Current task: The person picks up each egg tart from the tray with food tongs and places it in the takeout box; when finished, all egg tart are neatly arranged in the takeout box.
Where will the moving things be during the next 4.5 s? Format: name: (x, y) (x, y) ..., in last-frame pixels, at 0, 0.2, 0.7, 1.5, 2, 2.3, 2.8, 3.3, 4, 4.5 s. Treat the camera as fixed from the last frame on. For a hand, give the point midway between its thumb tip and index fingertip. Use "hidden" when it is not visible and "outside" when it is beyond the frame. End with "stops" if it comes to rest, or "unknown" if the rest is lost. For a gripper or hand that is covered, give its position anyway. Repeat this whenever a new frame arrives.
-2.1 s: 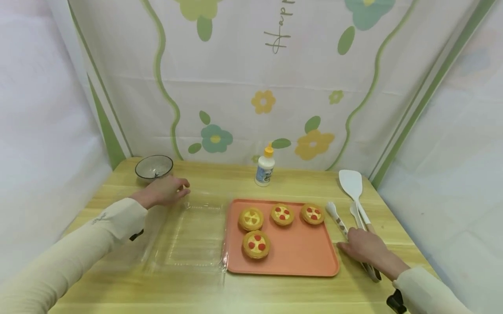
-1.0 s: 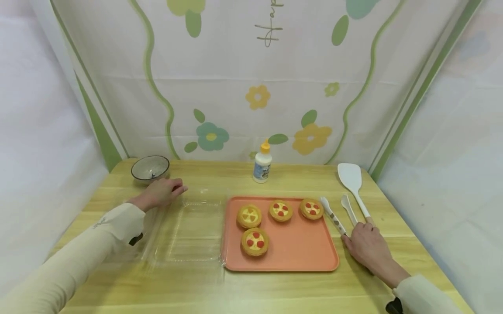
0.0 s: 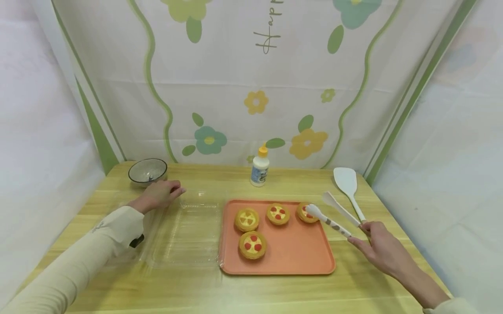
white food tongs: (342, 221) (337, 224) (332, 227) (330, 224) (309, 210) (292, 207) (266, 210) (246, 219) (215, 234) (208, 236)
egg tart with red fruit: (307, 213) (307, 213) (307, 213) (307, 211) (284, 197) (267, 194) (240, 202) (217, 214) (187, 234) (181, 239)
right hand: (358, 236) (353, 239) (349, 241) (347, 238) (328, 226) (312, 221) (287, 223) (265, 230) (237, 242) (228, 241)

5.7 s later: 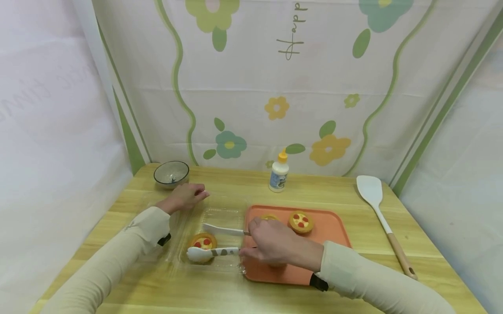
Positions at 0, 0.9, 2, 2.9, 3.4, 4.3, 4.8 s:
white food tongs: (228, 242) (280, 217) (326, 235) (325, 228) (312, 222) (273, 225) (253, 224)
egg tart with red fruit: (301, 222) (301, 222) (301, 222) (298, 214) (283, 206) (242, 215) (224, 217)
right hand: (246, 246) (300, 230) (346, 249) (345, 244) (333, 238) (294, 237) (272, 235)

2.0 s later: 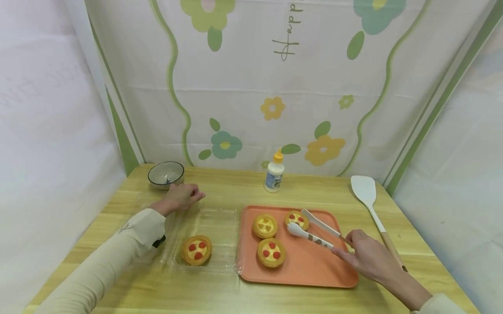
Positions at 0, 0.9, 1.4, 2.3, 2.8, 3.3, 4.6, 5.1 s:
white food tongs: (321, 235) (321, 228) (308, 222) (269, 225) (249, 224) (237, 224) (248, 214) (295, 230)
egg tart with red fruit: (297, 222) (294, 214) (280, 206) (239, 216) (220, 218) (210, 221) (203, 223) (203, 223)
right hand: (341, 248) (340, 244) (328, 238) (290, 237) (268, 236) (253, 233) (267, 225) (313, 244)

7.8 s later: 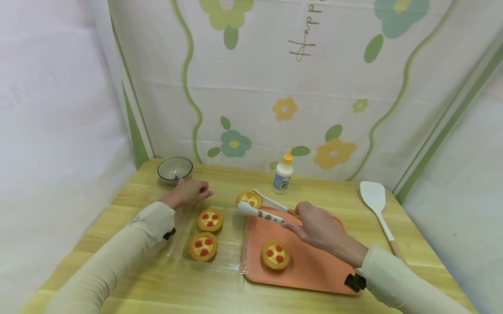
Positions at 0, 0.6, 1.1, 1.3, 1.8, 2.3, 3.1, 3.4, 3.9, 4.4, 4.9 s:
white food tongs: (273, 211) (260, 213) (255, 213) (254, 213) (251, 214) (253, 213) (252, 212) (257, 210) (286, 217) (306, 259) (303, 266)
egg tart with yellow fruit: (249, 201) (238, 208) (237, 212) stops
right hand: (290, 224) (278, 223) (270, 222) (268, 222) (264, 221) (269, 222) (267, 221) (273, 221) (307, 233) (329, 277) (326, 285)

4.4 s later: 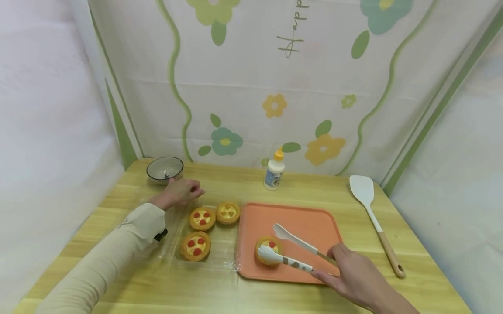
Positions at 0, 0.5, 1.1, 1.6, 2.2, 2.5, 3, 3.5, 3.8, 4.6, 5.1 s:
white food tongs: (299, 254) (296, 261) (297, 258) (291, 247) (270, 238) (261, 237) (256, 233) (253, 229) (251, 229) stops
egg tart with red fruit: (269, 251) (269, 251) (268, 246) (262, 234) (241, 229) (233, 229) (229, 229) (226, 229) (226, 229) (224, 235) (224, 236)
right hand: (321, 270) (319, 278) (320, 276) (313, 266) (294, 253) (285, 250) (280, 243) (274, 238) (271, 237) stops

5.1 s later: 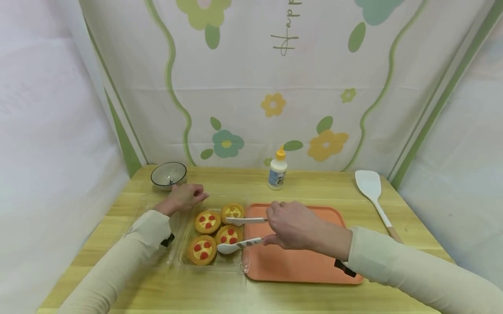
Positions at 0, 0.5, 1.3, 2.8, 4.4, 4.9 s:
white food tongs: (251, 232) (248, 231) (313, 200) (366, 241) stops
left hand: (200, 198) (200, 198) (200, 198) (134, 206) (223, 223) unknown
right hand: (272, 237) (269, 237) (332, 222) (263, 236) (249, 205) unknown

